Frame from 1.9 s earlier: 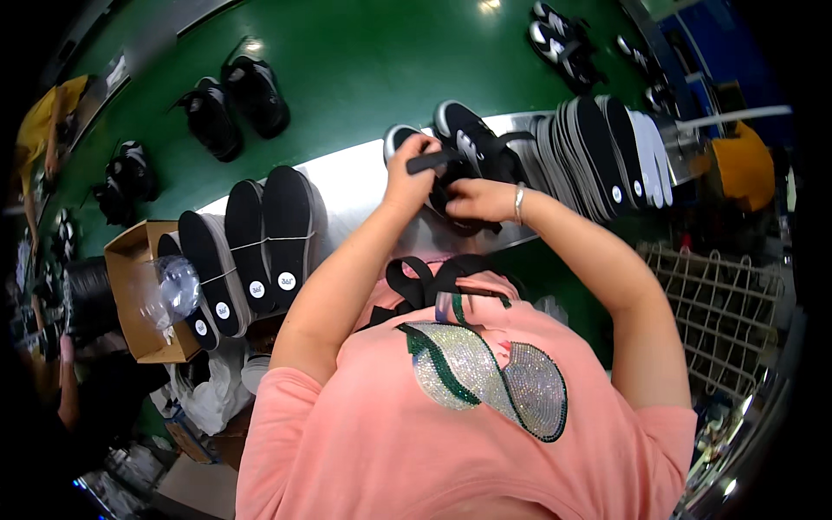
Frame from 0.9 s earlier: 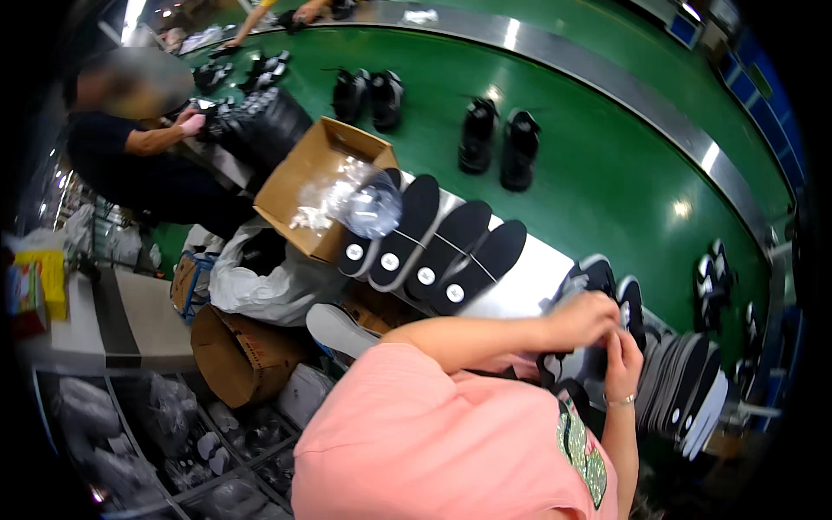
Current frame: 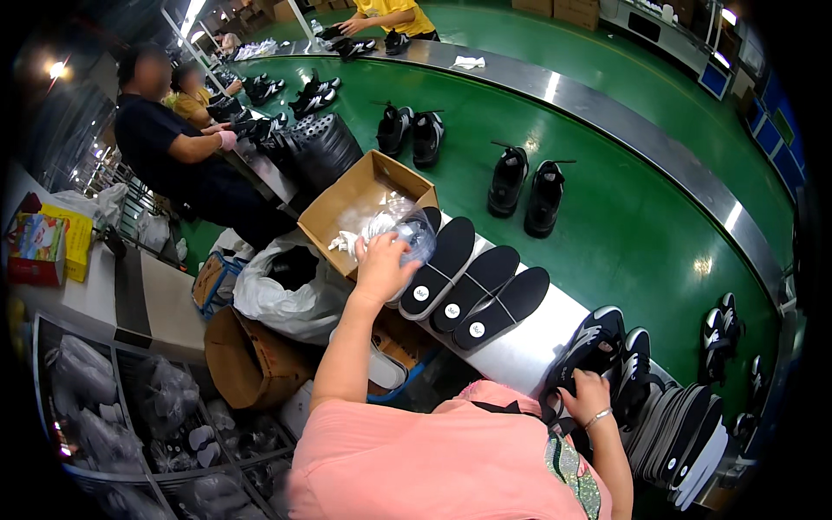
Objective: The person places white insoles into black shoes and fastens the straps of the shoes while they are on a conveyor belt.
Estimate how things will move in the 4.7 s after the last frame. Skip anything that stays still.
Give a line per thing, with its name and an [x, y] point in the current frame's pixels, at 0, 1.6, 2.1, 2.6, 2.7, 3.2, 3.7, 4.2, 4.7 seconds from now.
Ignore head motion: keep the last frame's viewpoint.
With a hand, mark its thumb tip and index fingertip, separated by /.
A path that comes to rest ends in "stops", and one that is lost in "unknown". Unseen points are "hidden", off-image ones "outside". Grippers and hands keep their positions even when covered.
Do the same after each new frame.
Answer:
black strap sneaker: [633, 374] [627, 367] [610, 395] [614, 391] [613, 395] [615, 394] [618, 389] [617, 400] [618, 390]
black and grey insole: hidden [686, 435] [632, 447] [619, 407] [617, 416] hidden hidden hidden hidden
left hand: [415, 260]/[406, 247] [626, 399]/[636, 390] [633, 387]/[632, 378] [632, 378]/[630, 375] [631, 379]/[629, 376] [637, 383]/[635, 380] [640, 382]/[636, 380] [637, 386]/[635, 383] [637, 389]/[634, 386]
right hand: [567, 389]/[580, 375] [694, 448]/[704, 448] [633, 449]/[624, 460] [605, 431]/[616, 423] [606, 446]/[615, 441] [609, 420]/[610, 414] [612, 416]/[612, 413] [601, 440]/[610, 432] [615, 420]/[611, 414]

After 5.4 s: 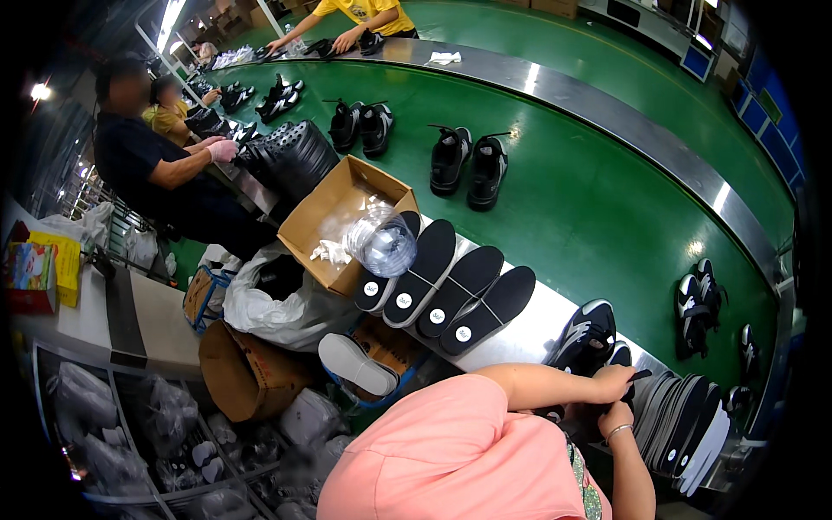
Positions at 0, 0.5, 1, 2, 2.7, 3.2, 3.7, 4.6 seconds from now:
black strap sneaker: [584, 338] [584, 338] [584, 338] [584, 338] [584, 338] [584, 338] [573, 345] [588, 235]
black strap sneaker: [611, 387] [612, 393] [614, 391] [627, 390] [613, 380] [610, 377] [610, 351] [615, 245]
black strap sneaker: [690, 315] [690, 315] [690, 315] [690, 315] [690, 315] [690, 315] [690, 315] [668, 282]
black strap sneaker: [709, 294] [709, 294] [709, 294] [709, 294] [709, 294] [709, 294] [709, 294] [689, 274]
left hand: [629, 385]/[628, 380] [631, 381]/[628, 378] [621, 377]/[620, 375] [628, 379]/[628, 373] [560, 306]/[568, 300] [409, 267]/[398, 254] [481, 348]/[481, 305] [459, 292]/[460, 273]
right hand: [604, 414]/[605, 411] [598, 431]/[607, 423] [616, 391]/[605, 401] [630, 430]/[623, 430] [591, 426]/[605, 410] [585, 415]/[596, 409] [580, 367]/[595, 362] [659, 294]/[666, 284]

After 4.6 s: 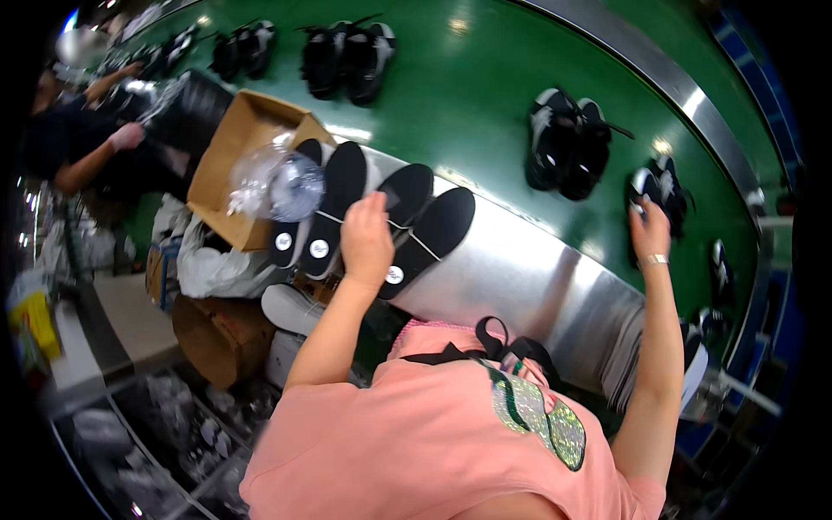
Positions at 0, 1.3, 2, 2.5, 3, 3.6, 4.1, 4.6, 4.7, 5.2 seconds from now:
black strap sneaker: [646, 201] [587, 255] [558, 260] [558, 273] [546, 280] [548, 276] [548, 276] [552, 282] stops
black strap sneaker: [671, 195] [624, 271] [608, 294] stops
black and grey insole: hidden hidden [667, 355] [679, 354] [558, 307] [557, 307] [558, 306] [559, 305] [560, 305] hidden
left hand: [388, 220]/[385, 198] [402, 192]/[397, 178] [563, 306]/[582, 263] [585, 289]/[589, 281] [577, 271]/[579, 272] [576, 267]/[580, 264] [574, 264]/[576, 265] [581, 262]/[577, 261] [581, 263]/[577, 261] [577, 266]/[575, 269]
right hand: [634, 210]/[642, 199] [609, 280]/[628, 281] [650, 358]/[662, 357] [665, 357]/[673, 363] [559, 316]/[565, 317] [561, 326]/[564, 321] [554, 320]/[551, 316] [549, 337]/[551, 332] [547, 337]/[552, 327] [571, 283]/[562, 291]

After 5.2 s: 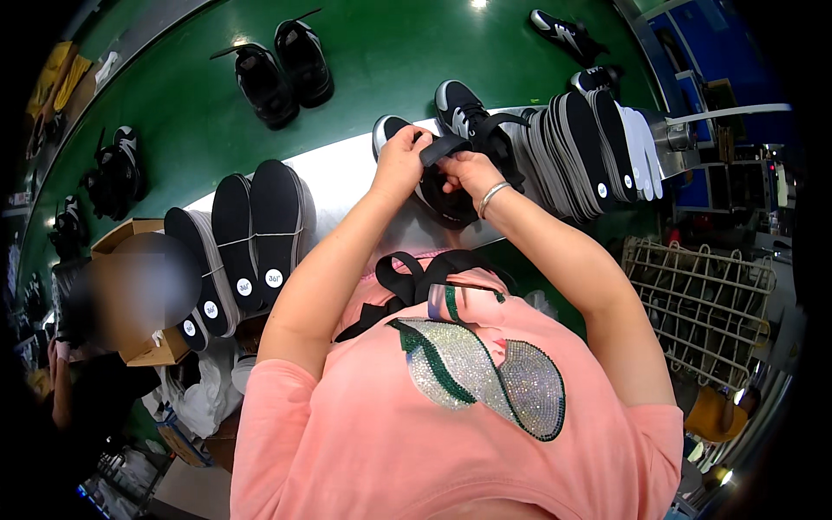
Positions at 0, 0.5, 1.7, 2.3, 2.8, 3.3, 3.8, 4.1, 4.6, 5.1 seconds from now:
black strap sneaker: [425, 172] [383, 154] stops
black strap sneaker: [478, 130] [478, 130] [475, 160] [480, 177] [478, 167] [470, 161] [464, 164] [467, 164] [469, 154] [462, 142]
black and grey insole: [584, 146] [584, 146] [595, 158] [572, 226] [530, 205] [500, 183] [495, 178] [492, 175] [488, 171] hidden
left hand: [427, 137]/[430, 141] [413, 158]/[383, 114] [483, 168]/[484, 119] [487, 158]/[477, 147] [487, 148]/[478, 144] [479, 145]/[469, 142] [476, 141]/[469, 142] [478, 139]/[468, 140] [475, 131]/[465, 129] [464, 118]/[458, 124]
right hand: [437, 156]/[437, 168] [476, 175]/[475, 185] [617, 157]/[629, 153] [562, 214]/[558, 228] [517, 198]/[522, 212] [521, 214]/[525, 201] [487, 187]/[486, 188] [493, 194]/[490, 189] [507, 205]/[505, 200] [473, 137]/[475, 150]

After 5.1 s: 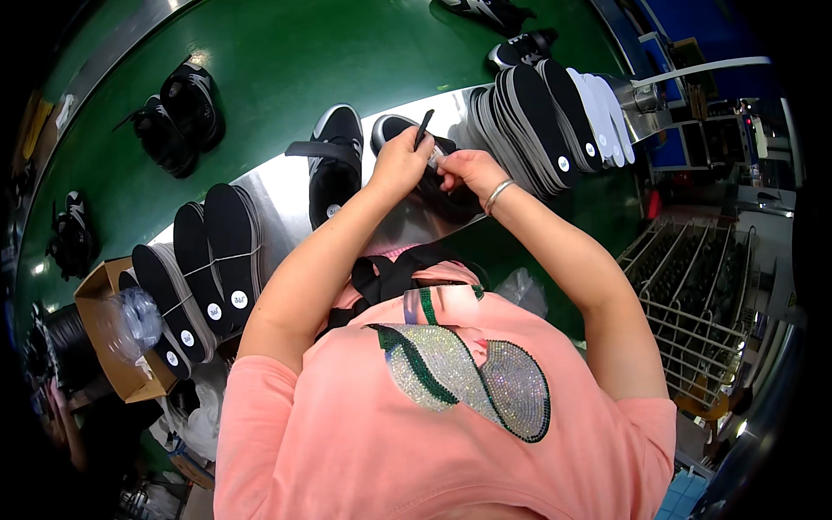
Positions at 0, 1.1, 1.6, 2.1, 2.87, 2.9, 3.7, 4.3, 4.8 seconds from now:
black strap sneaker: [334, 165] [334, 165] [334, 165] [334, 165] [334, 165] [334, 165] [226, 117] [169, 141] [169, 141]
black strap sneaker: [426, 166] [415, 177] [394, 175] [393, 174] [371, 171] [368, 172] [278, 115] [207, 130] [207, 130]
black strap sneaker: [484, 12] [484, 12] [484, 12] [484, 12] [484, 12] [484, 12] [484, 12] [484, 12] [469, 22]
black strap sneaker: [521, 49] [521, 49] [521, 49] [521, 49] [521, 49] [521, 49] [521, 49] [528, 83] [509, 46]
left hand: [429, 138]/[424, 141] [108, 320]/[104, 317] [160, 357]/[168, 361] [170, 357]/[175, 333] [211, 314]/[183, 320] [226, 301]/[195, 296] [259, 135]/[245, 106] [351, 190]/[339, 168] [356, 187]/[343, 167]
right hand: [439, 158]/[441, 173] [436, 224]/[444, 214] [402, 216]/[416, 207] [403, 219]/[417, 211] [374, 229]/[386, 215] [371, 232]/[383, 216] [382, 216]/[365, 182] [562, 74]/[547, 42] [517, 31]/[510, 25]

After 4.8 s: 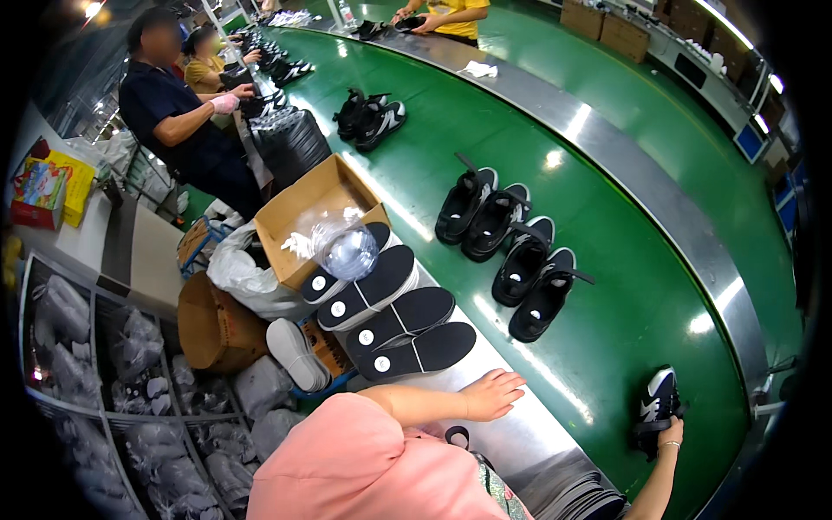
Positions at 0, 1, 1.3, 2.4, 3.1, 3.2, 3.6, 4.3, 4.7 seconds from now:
black strap sneaker: [658, 400] [525, 438] [524, 456] [525, 443] [526, 445] [519, 447] [515, 442] stops
black strap sneaker: [654, 433] [563, 453] [551, 479] [550, 471] stops
black and grey insole: hidden hidden hidden outside [504, 487] [505, 483] [510, 451] hidden hidden
left hand: [509, 408]/[522, 393] [531, 448]/[534, 406] [528, 461]/[542, 434] [509, 469]/[522, 455] [526, 459]/[534, 449] [538, 450]/[541, 440] [549, 426]/[538, 421] [548, 434]/[541, 428] [544, 431]/[537, 426]
right hand: [668, 428]/[670, 421] [527, 477]/[545, 472] [521, 499]/[536, 488] outside [491, 515]/[495, 517] [493, 513]/[497, 515] [506, 455]/[512, 460] [507, 461]/[511, 459] [508, 464]/[510, 458]

